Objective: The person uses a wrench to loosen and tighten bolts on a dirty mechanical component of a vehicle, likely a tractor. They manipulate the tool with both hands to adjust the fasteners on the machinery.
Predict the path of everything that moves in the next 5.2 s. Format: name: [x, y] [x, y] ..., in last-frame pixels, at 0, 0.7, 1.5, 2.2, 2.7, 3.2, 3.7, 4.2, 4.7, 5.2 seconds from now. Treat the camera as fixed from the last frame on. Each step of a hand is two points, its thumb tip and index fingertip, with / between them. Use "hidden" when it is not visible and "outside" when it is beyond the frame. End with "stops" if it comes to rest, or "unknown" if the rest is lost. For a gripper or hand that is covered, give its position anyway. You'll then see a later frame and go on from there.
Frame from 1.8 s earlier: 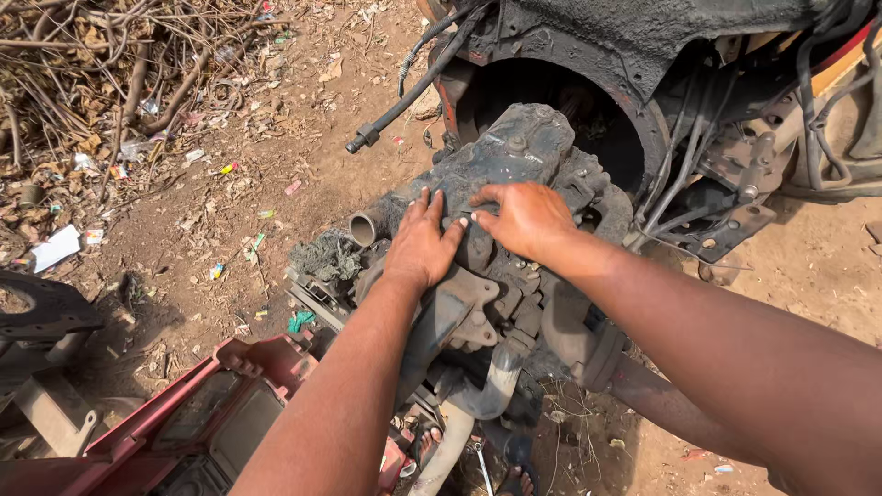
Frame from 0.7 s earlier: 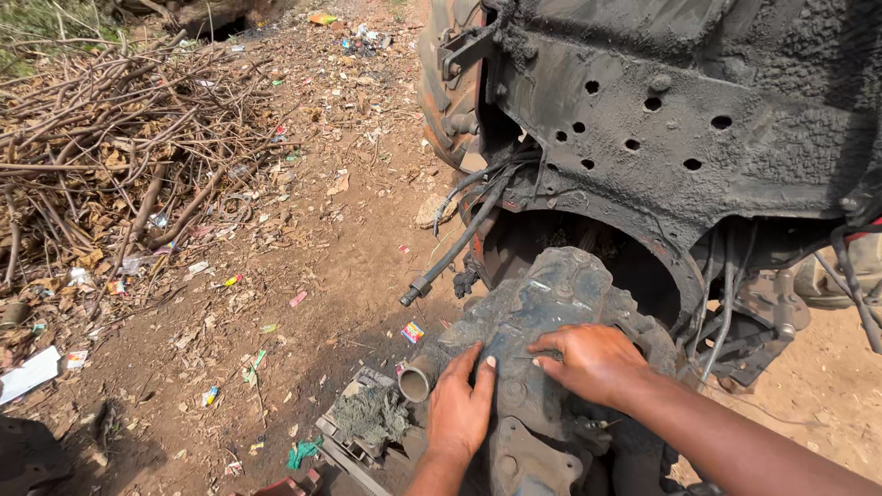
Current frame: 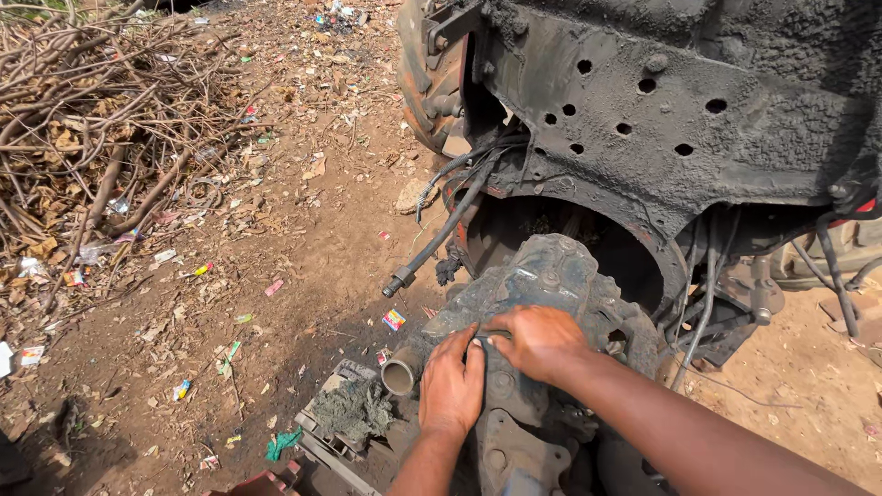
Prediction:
flat metal scraper blade: [487, 335] [542, 368] [533, 364] [526, 350] [539, 347] [553, 343] [586, 384] [600, 373] [582, 342] [566, 355]
left hand: [483, 347]/[479, 329] [479, 350]/[475, 330] [479, 347]/[473, 326] [479, 350]/[473, 328] [472, 347]/[467, 325] [473, 349]/[466, 325] [501, 351]/[469, 325] [553, 335]/[520, 293] [558, 320]/[548, 280] [546, 317]/[541, 285]
right hand: [503, 351]/[499, 331] [551, 383]/[543, 364] [545, 378]/[530, 359] [534, 365]/[526, 342] [517, 319]/[514, 309] [553, 350]/[550, 339] [588, 377]/[577, 374] [604, 394]/[604, 376] [583, 353]/[582, 347] [581, 370]/[581, 365]

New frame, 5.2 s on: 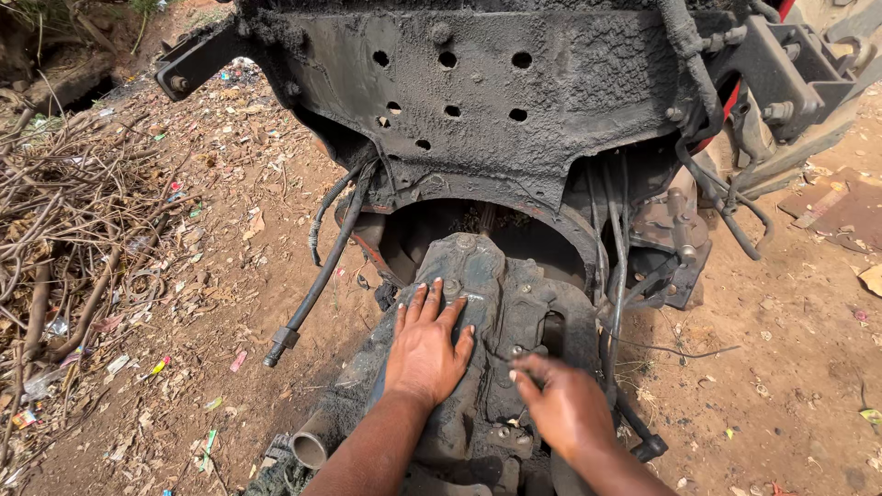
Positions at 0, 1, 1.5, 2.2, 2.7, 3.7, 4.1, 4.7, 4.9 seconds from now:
flat metal scraper blade: [506, 362] [507, 359] [508, 357] [500, 353] [507, 377] [492, 391] [512, 412] [504, 380] [501, 383]
right hand: [523, 377]/[526, 367] [486, 390]/[493, 370] [501, 388]/[504, 362] [517, 373]/[512, 356] [518, 394]/[509, 384] [503, 407]/[500, 391] [506, 413]/[503, 395] [510, 397]/[512, 372] [505, 398]/[503, 376]

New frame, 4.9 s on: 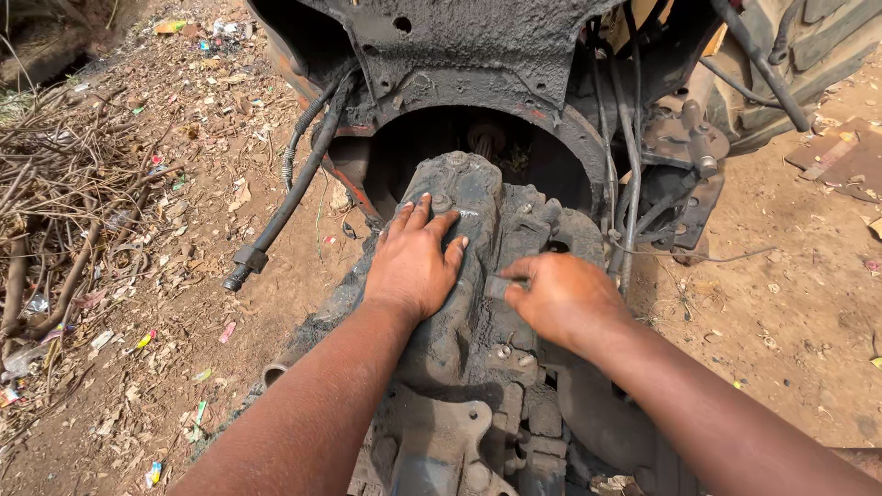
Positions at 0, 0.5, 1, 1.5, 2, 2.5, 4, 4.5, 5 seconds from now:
flat metal scraper blade: [502, 288] [496, 330] [498, 310] [500, 289] [513, 287] [519, 275] [494, 231] [516, 292] [510, 294]
right hand: [506, 301]/[503, 284] [497, 330]/[493, 318] [497, 294]/[503, 278] [505, 295]/[494, 283] [515, 294]/[508, 276] [525, 269]/[521, 235] [494, 240]/[508, 236] [502, 268]/[497, 284] [494, 298]/[512, 297]

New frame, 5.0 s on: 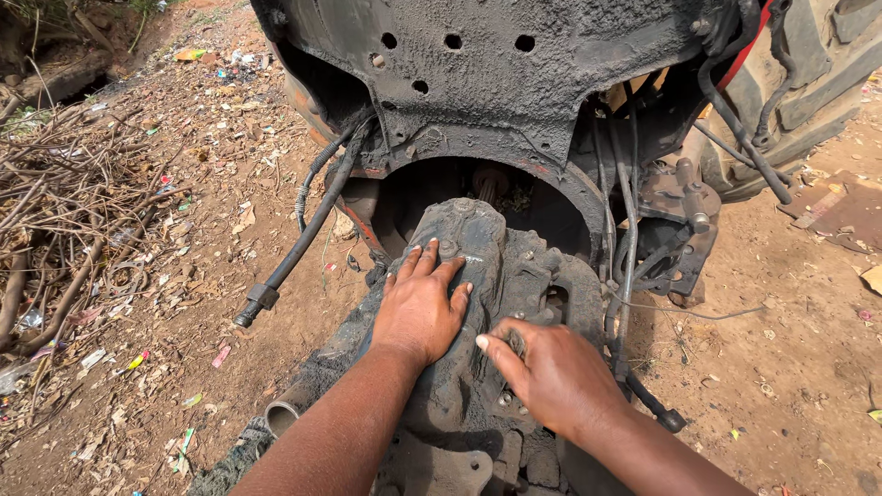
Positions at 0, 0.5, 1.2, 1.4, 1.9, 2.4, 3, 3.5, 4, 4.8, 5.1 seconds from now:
flat metal scraper blade: [511, 344] [545, 417] [515, 488] [537, 414] [525, 434] [477, 439] [493, 438] [505, 421] [505, 426] [519, 412] [508, 433]
right hand: [496, 348]/[514, 346] [513, 420]/[511, 421] outside/[486, 453] [544, 443]/[539, 438] [525, 450]/[512, 439] [491, 435]/[478, 423] [521, 449]/[513, 439] [521, 433]/[502, 419] [519, 460]/[519, 440] [528, 441]/[528, 424] [533, 459]/[528, 439]

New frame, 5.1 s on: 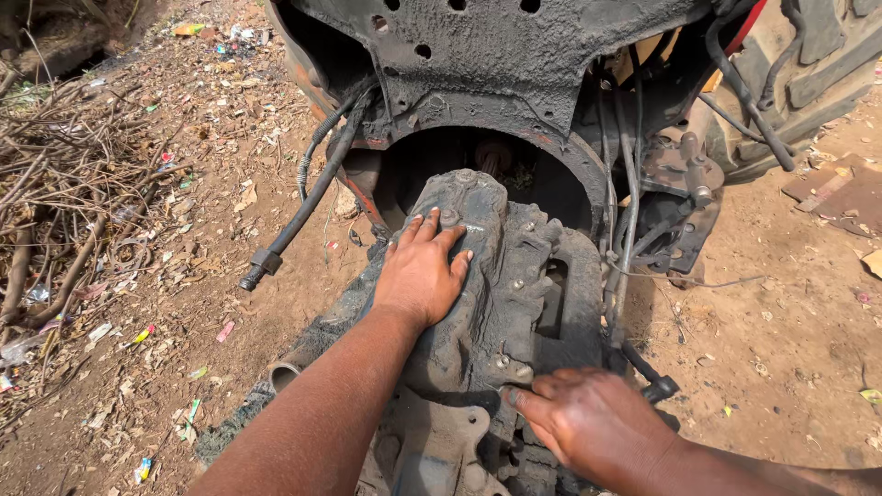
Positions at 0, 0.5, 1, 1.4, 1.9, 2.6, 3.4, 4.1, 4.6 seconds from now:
flat metal scraper blade: [510, 395] [522, 389] [501, 350] [508, 266] [504, 253] [515, 249] [510, 281] [515, 286] [497, 274]
right hand: [534, 419]/[529, 401] [534, 414]/[528, 396] [509, 360]/[506, 345] [500, 282]/[512, 289] [503, 237]/[504, 223] [506, 262]/[505, 248] [518, 276]/[500, 268] [523, 269]/[507, 276] [505, 266]/[491, 270]

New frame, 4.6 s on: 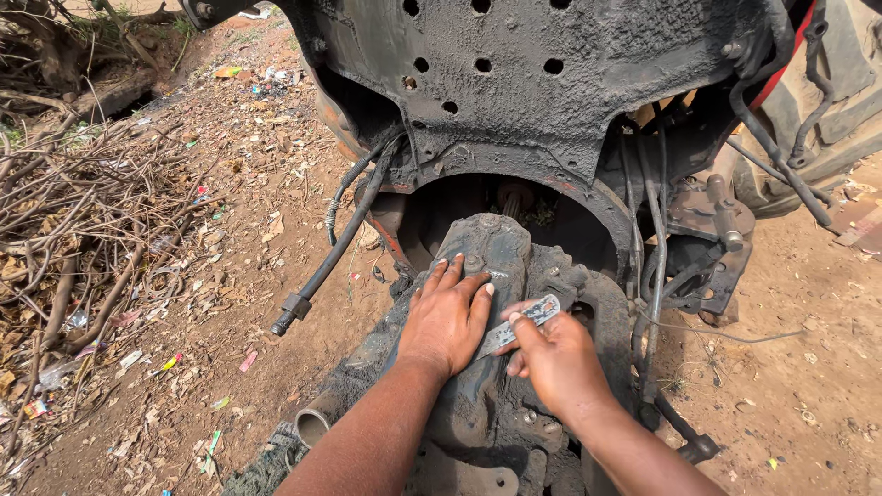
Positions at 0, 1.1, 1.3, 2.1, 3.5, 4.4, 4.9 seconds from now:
flat metal scraper blade: [517, 325] [509, 358] [507, 389] [488, 333] [401, 291] [356, 330] [346, 330]
left hand: [488, 289]/[484, 271] [486, 280]/[481, 264] [485, 278]/[479, 263] [381, 346]/[379, 347] [327, 358]/[338, 349] [316, 366]/[326, 348] [318, 368]/[320, 348]
right hand: [525, 318]/[511, 319] [516, 352]/[498, 350] [501, 401]/[488, 391] [478, 347]/[474, 335] [396, 312]/[431, 321] [352, 337]/[360, 322] [346, 346]/[351, 332]

